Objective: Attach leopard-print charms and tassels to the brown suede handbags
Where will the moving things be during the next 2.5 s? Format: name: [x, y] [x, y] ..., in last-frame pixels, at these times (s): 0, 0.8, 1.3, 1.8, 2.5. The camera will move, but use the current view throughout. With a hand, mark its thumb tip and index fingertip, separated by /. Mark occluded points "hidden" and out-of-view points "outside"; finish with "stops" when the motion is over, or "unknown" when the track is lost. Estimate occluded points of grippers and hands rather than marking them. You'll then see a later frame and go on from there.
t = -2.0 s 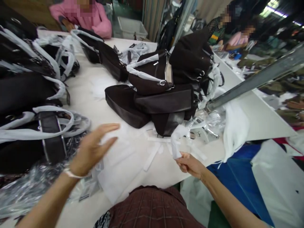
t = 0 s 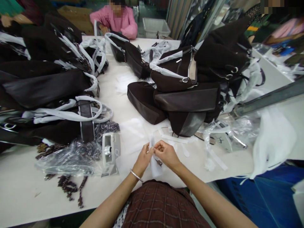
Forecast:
leopard-print charm with ring and braided tassel: [157, 158] [140, 147] [146, 148] [167, 130] [148, 164]
white tissue wrapper: [155, 162] [143, 159] [144, 158] [134, 164] [134, 164]
left hand: [151, 146]/[153, 147] [136, 146]/[141, 143] [138, 141]/[141, 147] [112, 199]/[113, 196] [130, 166]/[132, 171]
right hand: [156, 150]/[156, 150] [166, 143]/[166, 140] [147, 144]/[146, 141] [171, 127]/[171, 126] [167, 141]/[166, 136]

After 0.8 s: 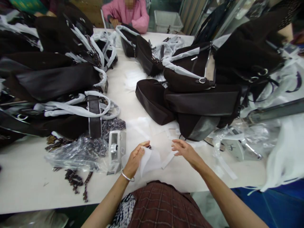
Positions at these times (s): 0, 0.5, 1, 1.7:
leopard-print charm with ring and braided tassel: [148, 149] [154, 150] [177, 133] [156, 169]
white tissue wrapper: [150, 161] [151, 160] [139, 165] [139, 165]
left hand: [144, 148]/[149, 144] [147, 143]/[149, 149] [117, 199]/[118, 195] [138, 168]/[139, 173]
right hand: [174, 147]/[174, 143] [156, 146]/[154, 142] [181, 130]/[182, 130] [179, 146]/[178, 141]

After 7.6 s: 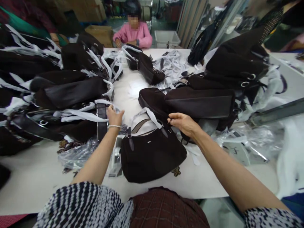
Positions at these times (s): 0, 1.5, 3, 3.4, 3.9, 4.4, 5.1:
brown suede handbag with wrapped handles: [152, 154] [152, 161] [155, 158] stops
leopard-print charm with ring and braided tassel: [176, 171] [194, 167] [168, 161] [166, 157] [169, 173] [166, 167] [163, 166]
left hand: [128, 110]/[119, 104] [163, 139]/[161, 132] [166, 160]/[169, 161] [152, 157]/[153, 161] [147, 151]/[144, 158] [150, 155]/[141, 140] [161, 164]/[161, 162]
right hand: [171, 122]/[170, 116] [189, 169]/[189, 168] [173, 156]/[169, 157] [175, 152]/[172, 157] [166, 159]/[166, 167] [167, 152]/[167, 156] [166, 157]/[165, 161]

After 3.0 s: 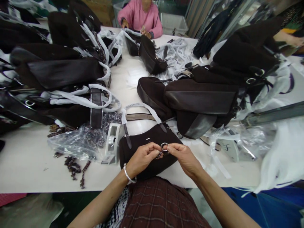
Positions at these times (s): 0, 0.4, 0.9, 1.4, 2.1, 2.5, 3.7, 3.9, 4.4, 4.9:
leopard-print charm with ring and braided tassel: [162, 151] [161, 147] [162, 163] [160, 157] [157, 156] [152, 150] [153, 144] [160, 141] [166, 143] [163, 143]
left hand: [160, 151]/[163, 152] [146, 147]/[147, 151] [141, 141]/[138, 148] [144, 145]/[136, 129] [155, 154]/[155, 153] [152, 154]/[152, 154] [90, 155]/[89, 154] [160, 147]/[163, 140] [168, 145]/[169, 140] [165, 141]/[167, 146]
right hand: [167, 147]/[164, 148] [170, 143]/[167, 148] [161, 150]/[160, 157] [162, 143]/[161, 147] [160, 148]/[159, 152] [159, 148]/[158, 153] [161, 144]/[158, 146] [167, 142]/[164, 143] [168, 135]/[165, 137] [161, 136]/[161, 139]

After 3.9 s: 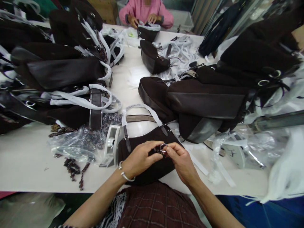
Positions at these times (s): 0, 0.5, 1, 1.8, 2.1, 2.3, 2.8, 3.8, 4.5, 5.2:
leopard-print charm with ring and braided tassel: [160, 149] [165, 152] [163, 153] [160, 152] [159, 151] [159, 148] [161, 146] [165, 142] [165, 141] [162, 140]
left hand: [160, 154]/[164, 147] [169, 152]/[170, 146] [165, 146]/[168, 151] [162, 122]/[160, 124] [155, 115]/[153, 118] [163, 126]/[159, 125] [161, 128]/[160, 128] [160, 133]/[161, 131] [160, 134]/[160, 133] [159, 132]/[158, 131]
right hand: [167, 149]/[165, 150] [169, 141]/[166, 142] [162, 142]/[162, 144] [162, 142]/[158, 144] [161, 141]/[158, 141] [161, 138]/[157, 138] [162, 134]/[164, 133] [166, 131]/[163, 130] [162, 131]/[160, 132] [161, 131]/[161, 132]

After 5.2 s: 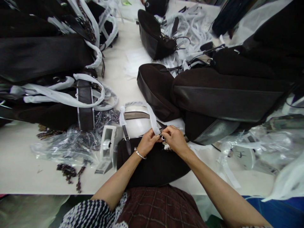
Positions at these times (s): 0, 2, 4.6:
leopard-print charm with ring and braided tassel: [166, 144] [158, 174] [167, 171]
left hand: [162, 136]/[161, 133] [164, 151]/[162, 150] [124, 160]/[124, 153]
right hand: [164, 133]/[164, 134] [161, 147]/[160, 148] [218, 165]/[216, 166]

